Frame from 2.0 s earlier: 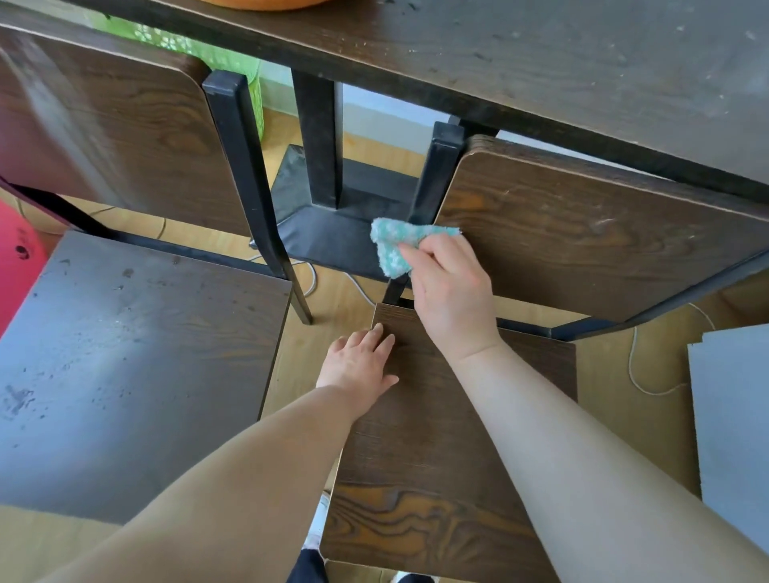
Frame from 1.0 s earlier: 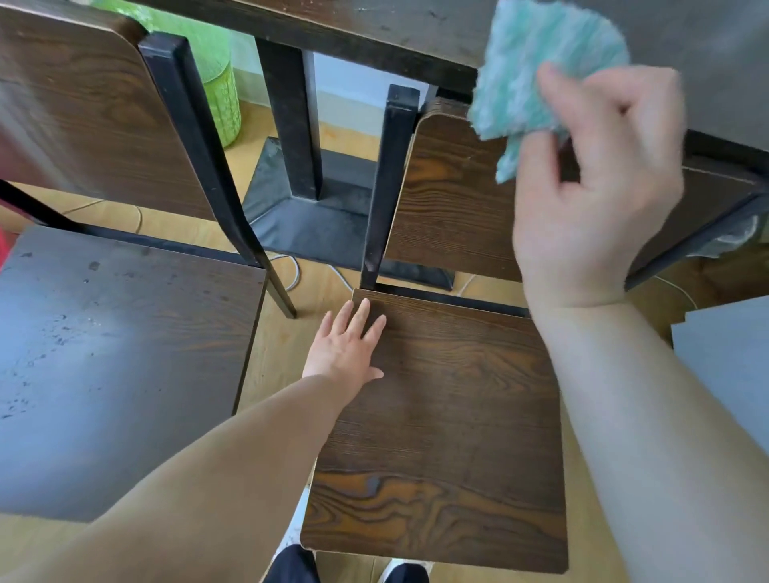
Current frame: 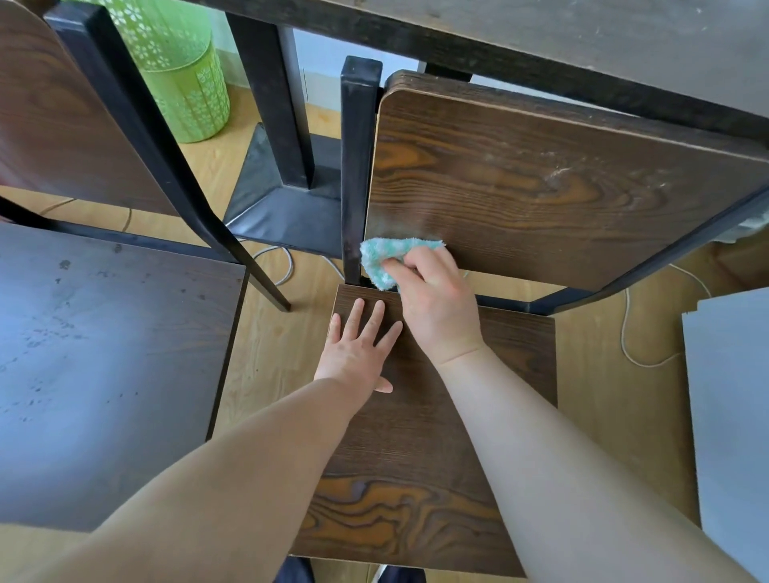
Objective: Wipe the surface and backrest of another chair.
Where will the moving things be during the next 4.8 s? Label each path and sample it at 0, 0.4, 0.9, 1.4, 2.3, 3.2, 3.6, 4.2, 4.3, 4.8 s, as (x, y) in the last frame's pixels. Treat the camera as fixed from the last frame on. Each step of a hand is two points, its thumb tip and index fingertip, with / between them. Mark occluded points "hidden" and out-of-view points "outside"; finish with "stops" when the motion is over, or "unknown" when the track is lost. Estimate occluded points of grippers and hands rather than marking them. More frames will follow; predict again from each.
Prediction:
teal and white striped cloth: (392, 258) (460, 227) (523, 147) (427, 262) (606, 148) (489, 268) (713, 147) (548, 268) (538, 274) (574, 295)
left hand: (390, 379)/(396, 316) (391, 378)/(398, 314) (389, 382)/(401, 315) (387, 380)/(398, 316) (415, 383)/(427, 315) (409, 383)/(422, 316) (410, 384)/(423, 316) (410, 383)/(423, 317) (409, 383)/(422, 316) (420, 384)/(430, 314)
right hand: (398, 282)/(393, 257) (477, 244)/(462, 223) (532, 168)/(526, 146) (431, 286)/(430, 259) (620, 170)/(608, 141) (496, 288)/(490, 266) (754, 159)/(729, 135) (555, 277)/(546, 268) (550, 284)/(538, 272) (595, 315)/(576, 301)

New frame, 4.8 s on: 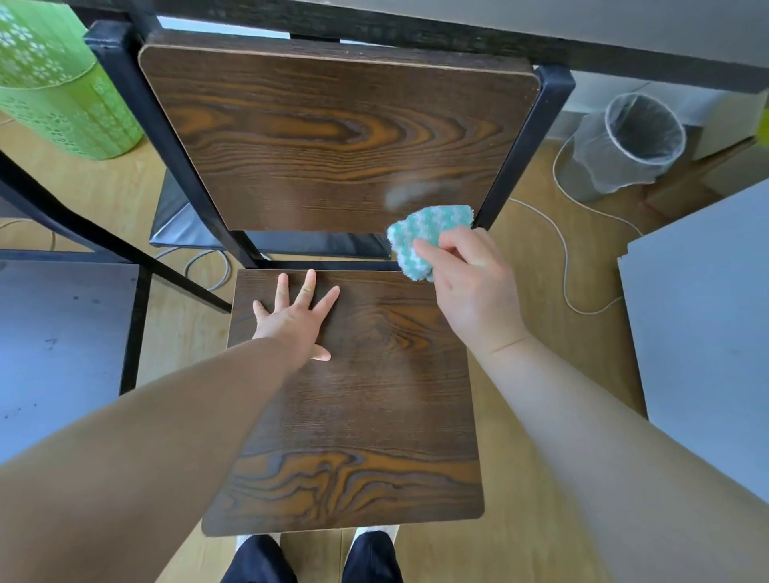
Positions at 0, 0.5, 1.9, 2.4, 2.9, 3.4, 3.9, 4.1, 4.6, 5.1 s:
teal and white striped cloth: (425, 237) (504, 128) (498, 196) (456, 262) (445, 275) (443, 312) (423, 310) (425, 288) (426, 260) (408, 257)
left hand: (331, 354)/(333, 285) (387, 334)/(386, 271) (384, 331)/(385, 271) (385, 332)/(385, 271) (384, 331)/(384, 269) (375, 330)/(378, 278) (315, 342)/(315, 294) (307, 348)/(306, 299) stops
right hand: (445, 252)/(430, 243) (517, 140)/(501, 127) (512, 200)/(501, 197) (467, 271)/(461, 266) (454, 281)/(450, 268) (463, 318)/(450, 297) (438, 301)/(439, 297) (434, 291)/(456, 264) (439, 265)/(450, 249) (420, 264)/(415, 244)

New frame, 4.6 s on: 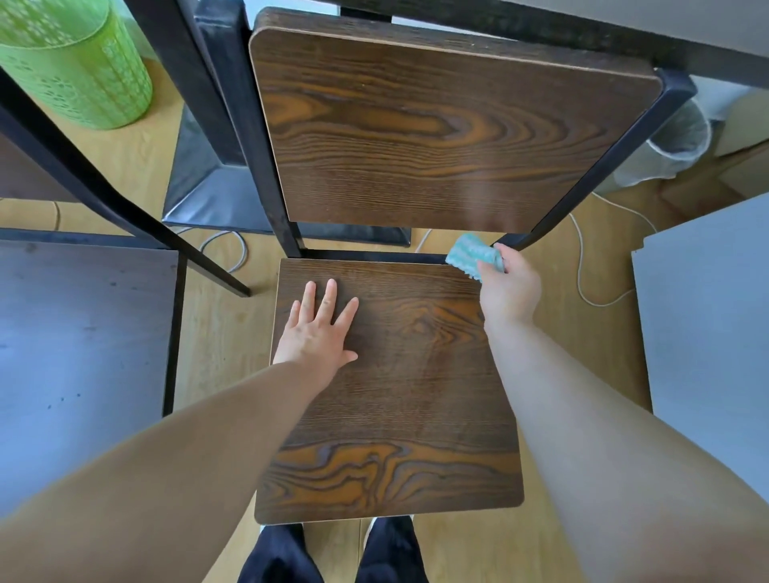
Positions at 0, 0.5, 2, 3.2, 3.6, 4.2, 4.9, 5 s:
teal and white striped cloth: (473, 256) (450, 251) (320, 256) (445, 293) (721, 159) (674, 44) (560, 24) (548, 19)
left hand: (353, 345)/(352, 290) (351, 346)/(352, 290) (352, 347)/(352, 290) (328, 373)/(324, 312) (324, 327)/(310, 254) (325, 321)/(313, 249) (320, 332)/(312, 262) (315, 333)/(307, 263)
right hand: (488, 262)/(499, 245) (464, 258)/(458, 238) (308, 238)/(315, 245) (452, 296)/(449, 269) (742, 159)/outside (700, 49)/(699, 19) (572, 40)/(576, 20) (556, 34)/(566, 9)

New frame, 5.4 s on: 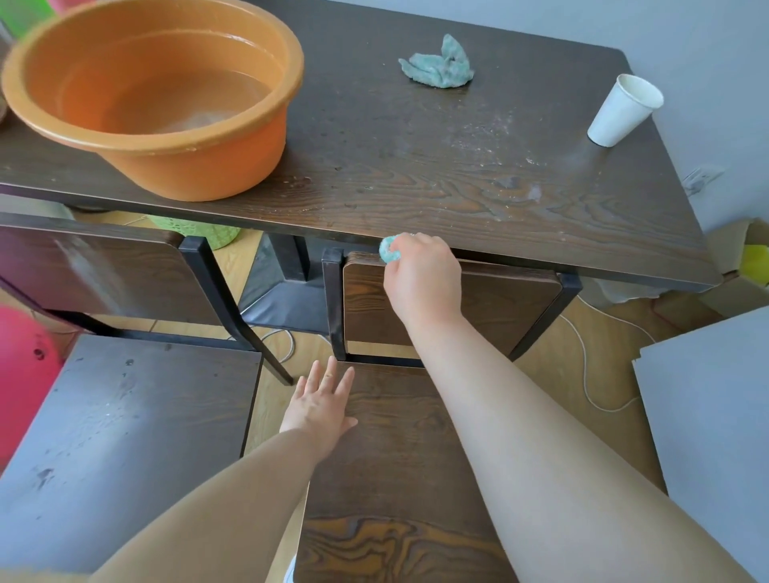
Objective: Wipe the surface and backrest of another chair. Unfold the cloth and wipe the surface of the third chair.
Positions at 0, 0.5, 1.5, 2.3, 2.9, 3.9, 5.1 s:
teal and white striped cloth: (389, 249) (334, 241) (361, 363) (327, 506) (125, 466) (64, 445) (76, 480)
left hand: (353, 412)/(349, 360) (329, 403)/(324, 352) (292, 421)/(289, 369) (307, 511)/(309, 471) (87, 460)/(107, 448) (45, 435)/(55, 438) (29, 458)/(41, 454)
right hand: (393, 254)/(400, 237) (343, 245)/(340, 233) (367, 361)/(364, 342) (336, 510)/(327, 483) (150, 457)/(149, 447) (49, 460)/(74, 430) (144, 465)/(142, 458)

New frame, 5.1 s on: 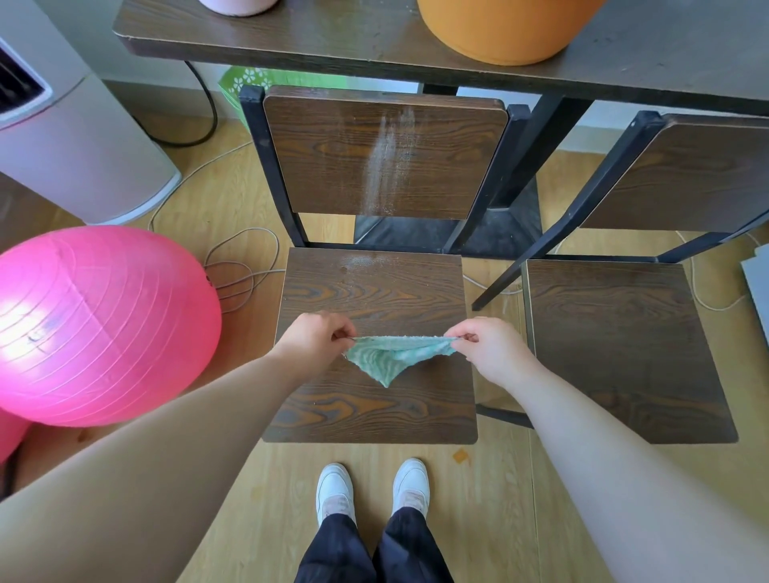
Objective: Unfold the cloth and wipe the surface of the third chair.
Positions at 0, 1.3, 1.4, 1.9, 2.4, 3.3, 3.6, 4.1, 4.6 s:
teal and white striped cloth: (394, 355) (381, 347) (382, 368) (381, 371) (380, 355) (393, 350) (373, 350) (372, 352) (432, 297)
left hand: (348, 339)/(352, 336) (327, 374)/(332, 374) (329, 404)/(333, 406) (330, 388)/(333, 387) (338, 334)/(333, 332) (310, 357)/(294, 320) (305, 362)/(288, 325) (301, 361)/(284, 326) (297, 344)/(277, 313)
right hand: (454, 339)/(445, 335) (444, 373)/(437, 374) (439, 402)/(432, 406) (434, 383)/(429, 384) (427, 334)/(431, 350) (429, 347)/(434, 349) (363, 360)/(371, 361) (366, 352)/(385, 344) (441, 288)/(443, 288)

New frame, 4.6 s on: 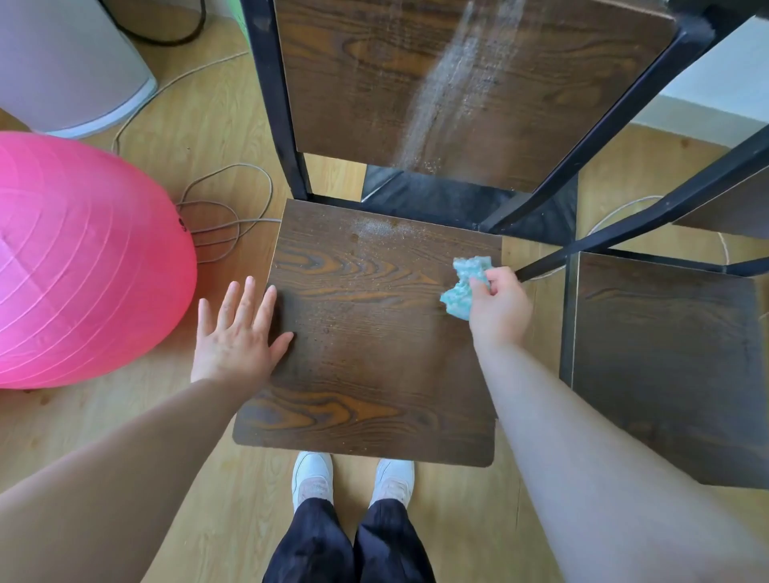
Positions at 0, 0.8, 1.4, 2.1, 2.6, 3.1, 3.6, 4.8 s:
teal and white striped cloth: (466, 287) (344, 224) (279, 239) (238, 426) (343, 267) (337, 220) (304, 310) (300, 212)
left hand: (289, 329)/(266, 284) (265, 289)/(255, 244) (204, 292)/(200, 252) (253, 299)/(253, 255) (283, 285)/(283, 243) (284, 286)/(283, 242) (264, 286)/(257, 244) (217, 298)/(215, 257)
right hand: (480, 278)/(481, 278) (352, 225)/(349, 211) (292, 236)/(276, 229) (263, 441)/(237, 424) (358, 267)/(345, 252) (346, 220)/(339, 206) (314, 311)/(304, 308) (307, 204)/(311, 203)

